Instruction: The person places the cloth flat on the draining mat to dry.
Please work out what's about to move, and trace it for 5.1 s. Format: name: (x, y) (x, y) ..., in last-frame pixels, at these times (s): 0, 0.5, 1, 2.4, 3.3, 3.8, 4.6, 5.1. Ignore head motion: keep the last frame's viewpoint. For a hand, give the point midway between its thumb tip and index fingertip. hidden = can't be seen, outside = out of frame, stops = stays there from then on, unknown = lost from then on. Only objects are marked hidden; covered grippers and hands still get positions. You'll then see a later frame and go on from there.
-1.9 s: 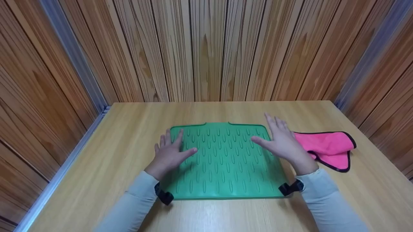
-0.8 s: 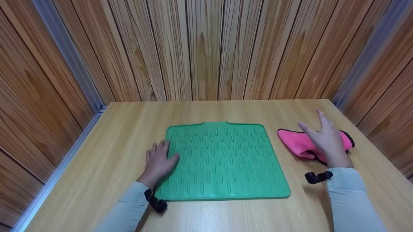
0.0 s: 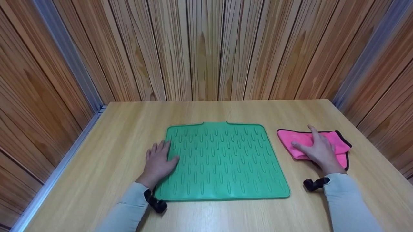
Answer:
pink cloth with black trim: (315, 144) (313, 144) (310, 144) (303, 135) (297, 130) (297, 128) (293, 125) (286, 124)
right hand: (304, 134) (299, 139) (299, 140) (307, 133) (303, 125) (305, 120) (303, 116) (294, 117)

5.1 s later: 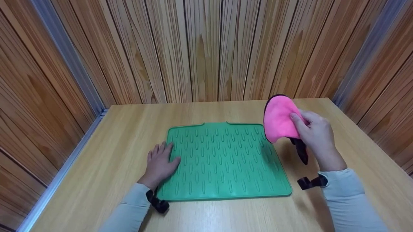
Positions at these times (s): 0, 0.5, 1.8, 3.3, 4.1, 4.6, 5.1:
pink cloth with black trim: (284, 121) (275, 120) (250, 123) (227, 138) (225, 147) stops
right hand: (293, 115) (283, 115) (258, 114) (229, 130) (222, 142) (220, 148) (219, 148)

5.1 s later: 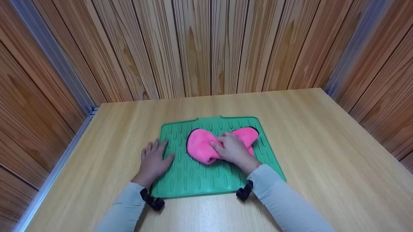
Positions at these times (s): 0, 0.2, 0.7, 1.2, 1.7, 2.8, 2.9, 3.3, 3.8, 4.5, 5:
left hand: (173, 147) (174, 147) (181, 145) (190, 145) (193, 150) (182, 139) (180, 138) (176, 137) (190, 150) (181, 141) (175, 138)
right hand: (214, 143) (218, 130) (251, 120) (262, 127) (258, 134) (266, 124) (266, 124) (263, 126) (259, 136) (266, 130) (266, 130)

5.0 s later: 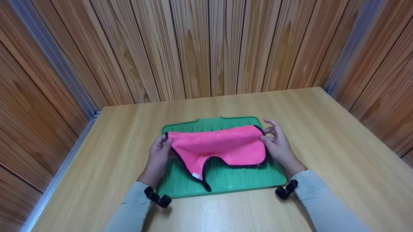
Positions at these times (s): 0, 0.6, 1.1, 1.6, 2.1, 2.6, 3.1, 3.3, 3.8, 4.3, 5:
pink cloth with black trim: (217, 146) (217, 148) (220, 153) (219, 156) (217, 159) stops
left hand: (176, 139) (184, 150) (180, 151) (178, 152) (177, 159) (177, 160) (176, 157) (175, 148) (175, 133) (178, 136) (184, 139)
right hand: (265, 129) (259, 140) (264, 140) (262, 149) (259, 156) (258, 158) (257, 151) (254, 139) (249, 133) (250, 137) (243, 137)

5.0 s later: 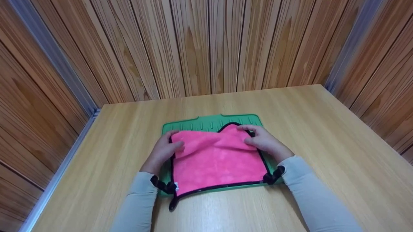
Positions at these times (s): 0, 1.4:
right hand: (243, 134) (247, 125)

